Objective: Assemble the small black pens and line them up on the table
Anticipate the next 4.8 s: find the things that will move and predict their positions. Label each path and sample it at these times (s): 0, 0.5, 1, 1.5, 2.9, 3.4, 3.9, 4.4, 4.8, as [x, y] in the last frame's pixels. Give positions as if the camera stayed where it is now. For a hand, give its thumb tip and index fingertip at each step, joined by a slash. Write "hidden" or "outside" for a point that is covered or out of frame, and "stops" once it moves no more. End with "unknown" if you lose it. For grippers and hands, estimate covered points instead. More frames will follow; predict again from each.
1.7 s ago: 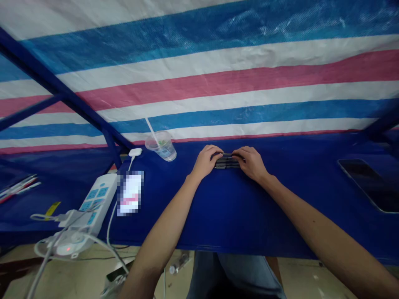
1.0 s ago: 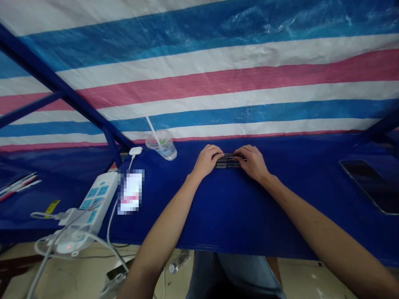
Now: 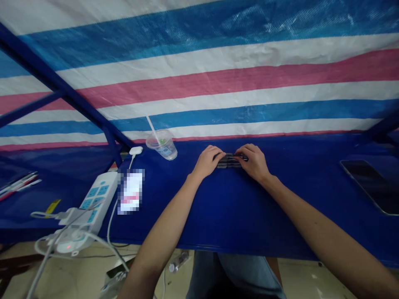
small black pen: [231, 155] [231, 155] [233, 150] [235, 147] [231, 154] hidden hidden hidden [229, 154]
left hand: [225, 153]/[225, 156] [225, 153]/[225, 158] [222, 150]/[223, 154] [222, 150]/[223, 151] [234, 170]/[231, 152] [234, 170]/[231, 154] [224, 151]/[228, 151] [216, 145]/[221, 148] [225, 155]/[226, 153]
right hand: [235, 155]/[235, 155] [236, 154]/[235, 156] [237, 149]/[240, 149] [260, 133]/[243, 145] [236, 155]/[233, 153] [230, 168]/[228, 158] [226, 175]/[231, 171] [234, 158]/[233, 159] [236, 155]/[235, 156]

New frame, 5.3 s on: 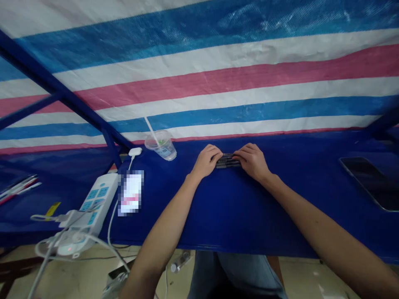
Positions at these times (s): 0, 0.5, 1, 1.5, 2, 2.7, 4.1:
left hand: [223, 153]/[223, 157] [223, 151]/[222, 158] [220, 150]/[221, 156] [224, 153]/[225, 154] [226, 156]/[225, 150] [226, 157]/[226, 151] [220, 151]/[221, 149]
right hand: [234, 155]/[231, 156] [233, 154]/[231, 155] [235, 152]/[231, 152] [235, 153]/[232, 152] [235, 154]/[231, 153] [234, 154]/[231, 154] [241, 149]/[236, 150]

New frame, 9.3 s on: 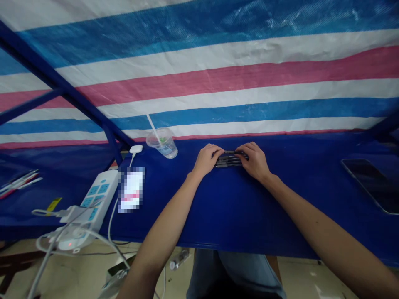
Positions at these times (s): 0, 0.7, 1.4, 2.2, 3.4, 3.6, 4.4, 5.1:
right hand: [237, 153]/[235, 153] [239, 153]/[236, 153] [237, 154]/[234, 154] [237, 154]/[235, 155] [238, 153]/[236, 154] [238, 154]/[236, 155] [260, 133]/[246, 141] [254, 135]/[247, 145]

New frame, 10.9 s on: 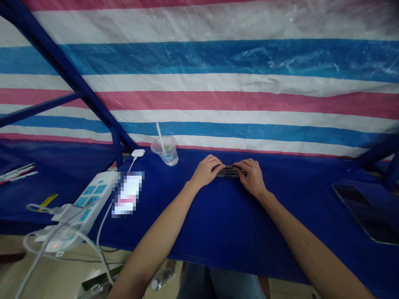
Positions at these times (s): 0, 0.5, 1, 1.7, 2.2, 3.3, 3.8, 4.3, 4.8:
left hand: [225, 165]/[224, 167] [225, 166]/[224, 167] [226, 167]/[225, 164] [222, 163]/[223, 167] [217, 159]/[220, 157] [224, 165]/[225, 167] [225, 168]/[226, 161] [223, 164]/[223, 165] [223, 164]/[223, 165]
right hand: [235, 167]/[232, 166] [234, 167]/[232, 166] [234, 167]/[232, 166] [236, 166]/[232, 165] [245, 162]/[241, 161] [235, 168]/[233, 167] stops

